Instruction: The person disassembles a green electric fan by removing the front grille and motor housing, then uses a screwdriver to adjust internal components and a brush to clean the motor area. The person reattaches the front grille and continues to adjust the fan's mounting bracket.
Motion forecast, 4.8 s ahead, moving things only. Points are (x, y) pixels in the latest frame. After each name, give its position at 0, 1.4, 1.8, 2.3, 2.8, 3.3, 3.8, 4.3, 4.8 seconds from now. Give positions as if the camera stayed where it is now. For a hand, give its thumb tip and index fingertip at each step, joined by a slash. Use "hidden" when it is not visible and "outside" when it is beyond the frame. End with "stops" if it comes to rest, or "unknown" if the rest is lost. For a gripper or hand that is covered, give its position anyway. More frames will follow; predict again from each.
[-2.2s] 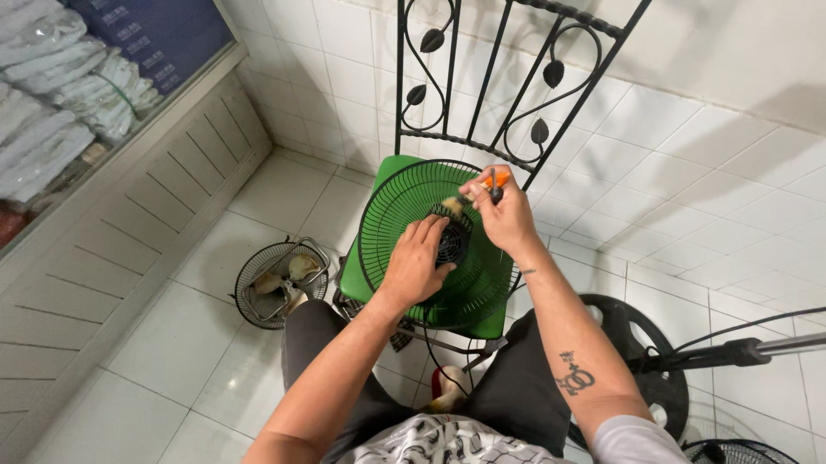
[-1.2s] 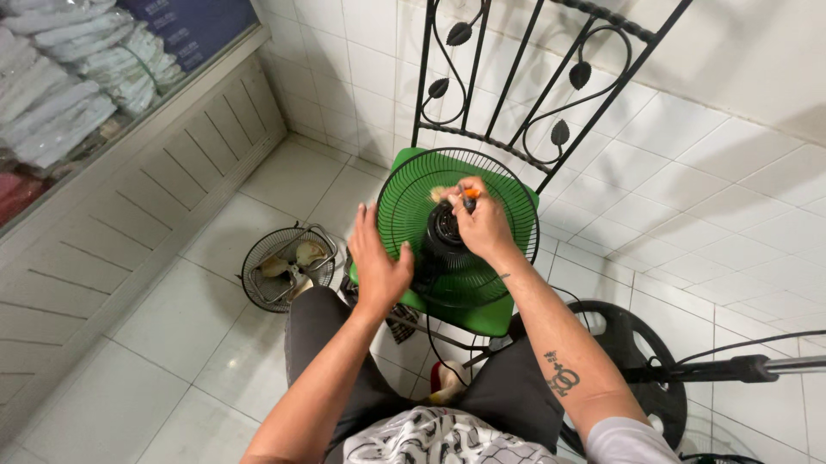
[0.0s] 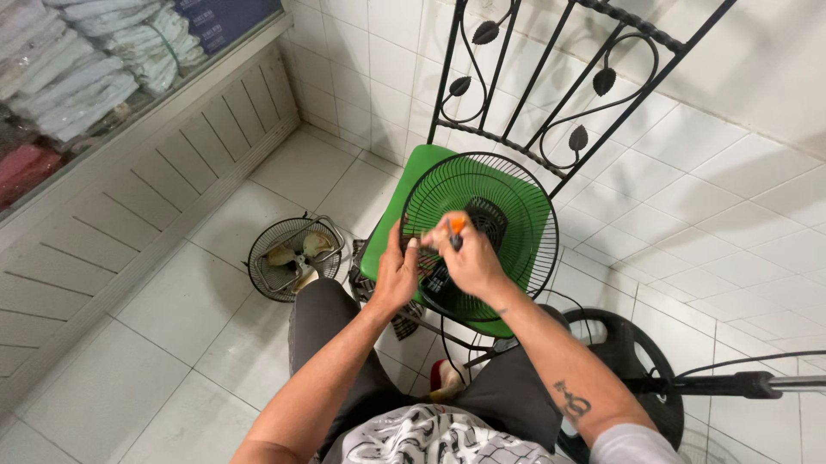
black fan motor with rear wire grille: (478, 232) (479, 240) (478, 235) (474, 228) (463, 158) (470, 193) (470, 199) stops
paintbrush with orange-tipped handle: (441, 233) (506, 185) (569, 202) (558, 231) (558, 253) (558, 243) (559, 249) (506, 226) (516, 227)
black-handled screwdriver: (454, 236) (507, 181) (574, 208) (553, 231) (545, 222) (557, 219) (571, 213) (515, 209) (552, 238)
left hand: (413, 241)/(405, 218) (418, 241)/(414, 217) (415, 235)/(412, 211) (414, 229)/(417, 214) (417, 206)/(403, 179) (439, 224)/(436, 212) (425, 236)/(426, 222) (419, 242)/(420, 222) (411, 212)/(413, 202)
right hand: (438, 232)/(439, 228) (490, 179)/(495, 174) (547, 200)/(554, 198) (534, 224)/(538, 220) (531, 224)/(528, 219) (540, 220)/(543, 224) (569, 210)/(554, 223) (508, 214)/(507, 199) (555, 214)/(547, 225)

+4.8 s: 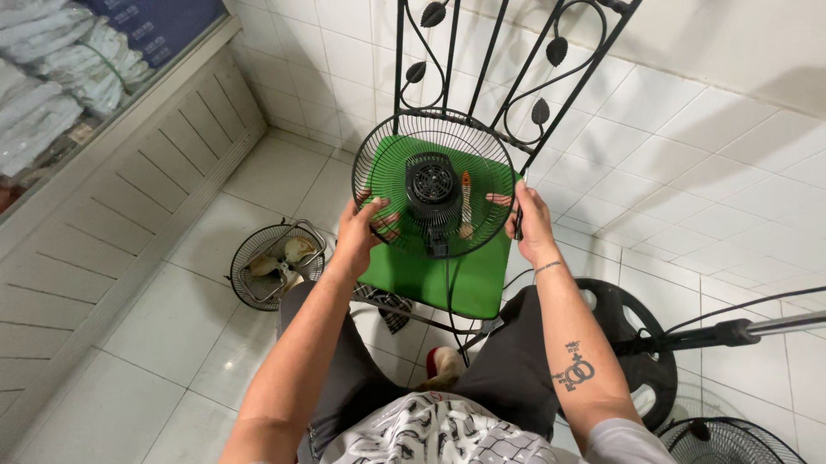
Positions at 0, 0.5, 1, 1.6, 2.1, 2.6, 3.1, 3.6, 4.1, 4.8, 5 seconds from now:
black fan motor with rear wire grille: (432, 184) (434, 182) (403, 200) (402, 195) (397, 184) (399, 199) (402, 200) (403, 201) (429, 196) (453, 193) (453, 193)
paintbrush with orange-tipped handle: (466, 204) (466, 204) (466, 204) (466, 204) (466, 204) (466, 204) (471, 199) (492, 183) (516, 177) (522, 190) (487, 193)
black-handled screwdriver: (520, 210) (524, 194) (474, 202) (454, 223) (457, 229) (475, 223) (492, 218) (500, 196) (518, 198) (529, 209) (501, 201)
left hand: (377, 201)/(378, 191) (379, 203)/(350, 183) (366, 172)/(344, 166) (382, 161)/(379, 141) (322, 176)/(329, 139) (328, 219)/(335, 198) (356, 204)/(331, 198) (359, 206)/(331, 198) (386, 198)/(357, 181) (456, 249)/(409, 206) (437, 267)/(427, 223)
right hand: (520, 186)/(514, 198) (497, 203)/(511, 192) (440, 212)/(464, 202) (435, 232)/(447, 230) (431, 240)/(439, 221) (423, 237)/(430, 223) (471, 216)/(488, 206) (487, 202)/(495, 204) (502, 199)/(508, 200) (512, 215)/(523, 214) (492, 214)/(503, 207)

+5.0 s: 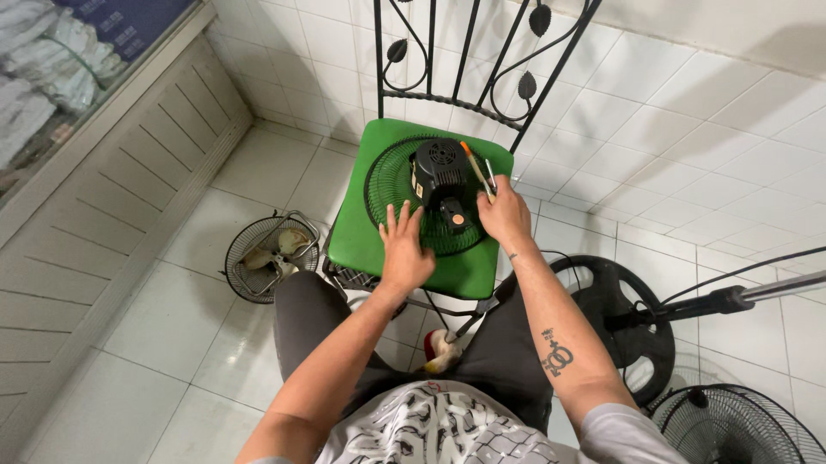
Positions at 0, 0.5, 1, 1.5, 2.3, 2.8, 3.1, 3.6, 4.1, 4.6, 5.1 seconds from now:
black fan motor with rear wire grille: (436, 180) (436, 180) (436, 180) (436, 180) (436, 180) (436, 180) (436, 180) (436, 180) (436, 180) (436, 180) (451, 171)
paintbrush with orange-tipped handle: (478, 171) (481, 180) (480, 189) (478, 198) stops
black-handled screwdriver: (492, 179) (490, 187) (492, 164) (277, 222) (291, 245) (272, 229) (276, 197) (439, 242) (557, 245) (582, 247) (584, 267)
bent chrome tube fan stand: (287, 251) (287, 251) (287, 251) (287, 251) (255, 230) (231, 208) (202, 170) (343, 234) (467, 262) (482, 261) (481, 274)
left hand: (428, 250)/(416, 206) (380, 241)/(368, 216) (300, 238)/(291, 221) (178, 246)/(171, 233) (261, 252)/(252, 245) (223, 230)/(222, 227) (181, 192)/(178, 185) (316, 193)/(326, 190) (433, 274)/(431, 246) (426, 227)/(425, 214) (458, 230)/(481, 191)
right hand: (483, 193)/(494, 185) (478, 194)/(485, 184) (482, 165)/(487, 161) (271, 231)/(270, 223) (282, 253)/(285, 249) (264, 235)/(267, 226) (260, 204)/(269, 173) (410, 241)/(414, 218) (531, 250)/(536, 241) (555, 255)/(557, 247) (558, 272)/(559, 263)

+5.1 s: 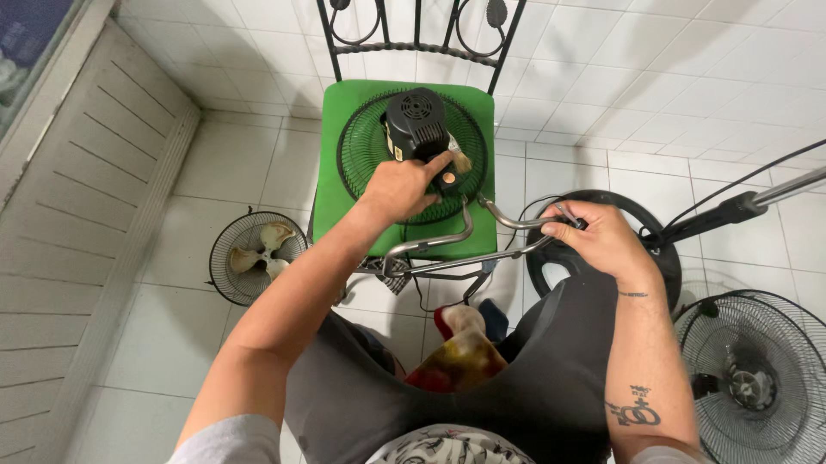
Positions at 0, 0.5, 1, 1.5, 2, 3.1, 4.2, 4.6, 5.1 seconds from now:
black fan motor with rear wire grille: (414, 135) (411, 149) (385, 152) (385, 152) (385, 152) (395, 147) (385, 151) (385, 151) (406, 147)
black-handled screwdriver: (572, 218) (532, 232) (543, 227) (544, 231) (540, 235) (518, 244) (516, 240) (514, 238) (507, 239)
bent chrome tube fan stand: (465, 242) (441, 256) (457, 246) (468, 249) (464, 249) (440, 249) (450, 243) (450, 242) (437, 242)
left hand: (432, 199)/(450, 152) (421, 212)/(440, 166) (387, 278)/(392, 245) (390, 284)/(397, 259) (398, 267)/(404, 249) (399, 214)/(410, 173) (381, 259)/(392, 245) (364, 208)/(361, 191) (405, 206)/(431, 173)
right hand: (545, 228)/(545, 218) (509, 242)/(510, 231) (517, 238)/(519, 226) (519, 241)/(522, 231) (518, 246)/(521, 237) (494, 250)/(502, 241) (498, 241)/(499, 233) (496, 239)/(500, 236) (487, 239)/(493, 236)

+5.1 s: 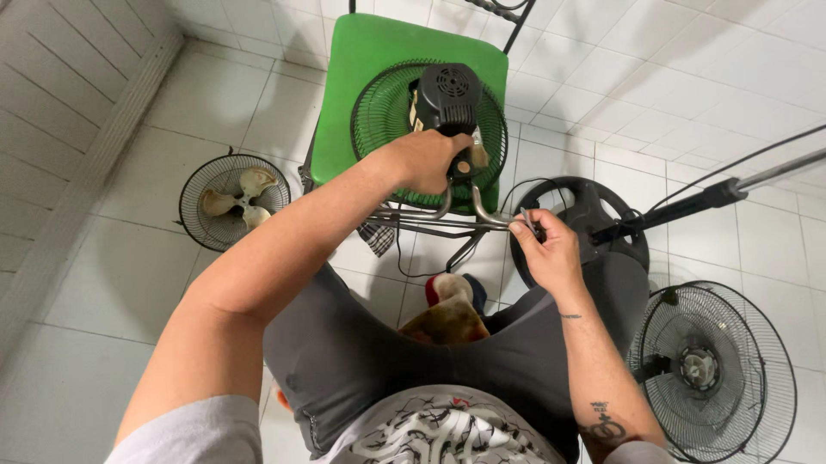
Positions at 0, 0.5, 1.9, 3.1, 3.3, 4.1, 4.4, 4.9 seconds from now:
black-handled screwdriver: (533, 226) (518, 242) (525, 239) (534, 242) (534, 240) (528, 242) (516, 234) (497, 243)
left hand: (433, 178)/(463, 146) (448, 203)/(468, 153) (414, 240)/(400, 213) (403, 241)/(392, 227) (404, 236)/(392, 221) (404, 235)/(390, 217) (409, 231)/(392, 211) (449, 204)/(455, 152)
right hand: (513, 223)/(518, 221) (497, 237)/(510, 233) (509, 234)/(521, 229) (520, 242)/(532, 232) (518, 237)/(531, 227) (512, 237)/(518, 228) (497, 233)/(504, 213) (477, 234)/(487, 227)

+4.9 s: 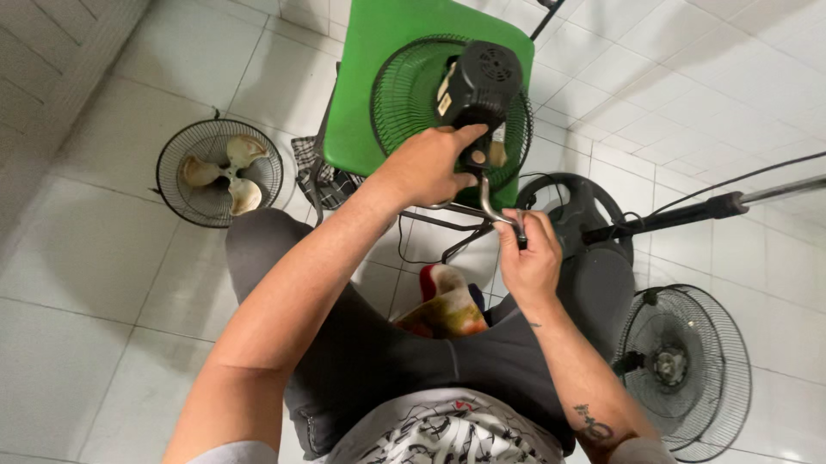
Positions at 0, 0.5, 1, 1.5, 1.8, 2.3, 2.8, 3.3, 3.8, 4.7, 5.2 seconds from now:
black fan motor with rear wire grille: (471, 97) (454, 87) (431, 89) (440, 90) (458, 89) (456, 104) (460, 110) (484, 104) (478, 40) (446, 30) (451, 18)
black-handled screwdriver: (519, 232) (512, 230) (521, 228) (531, 233) (527, 231) (512, 258) (521, 263) (563, 254) (581, 143) (547, 142) (559, 142)
bent chrome tube fan stand: (471, 213) (481, 205) (480, 210) (493, 212) (499, 212) (492, 226) (493, 229) (529, 220) (526, 134) (490, 132) (509, 131)
left hand: (473, 187)/(485, 130) (456, 170)/(471, 131) (428, 170)/(441, 136) (443, 176)/(449, 140) (462, 193)/(488, 142) (447, 189)/(472, 166) (456, 197)/(477, 173) (485, 183)/(508, 152) (498, 95)/(515, 61) (485, 34)/(424, 26) (477, 59)/(446, 57)
right hand: (499, 221)/(510, 214) (493, 222)/(508, 206) (499, 232)/(520, 223) (511, 229)/(529, 224) (508, 229)/(530, 221) (494, 253)/(520, 239) (502, 257)/(526, 250) (539, 244)/(566, 237) (559, 136)/(581, 128) (534, 134)/(557, 128) (542, 129)/(568, 123)

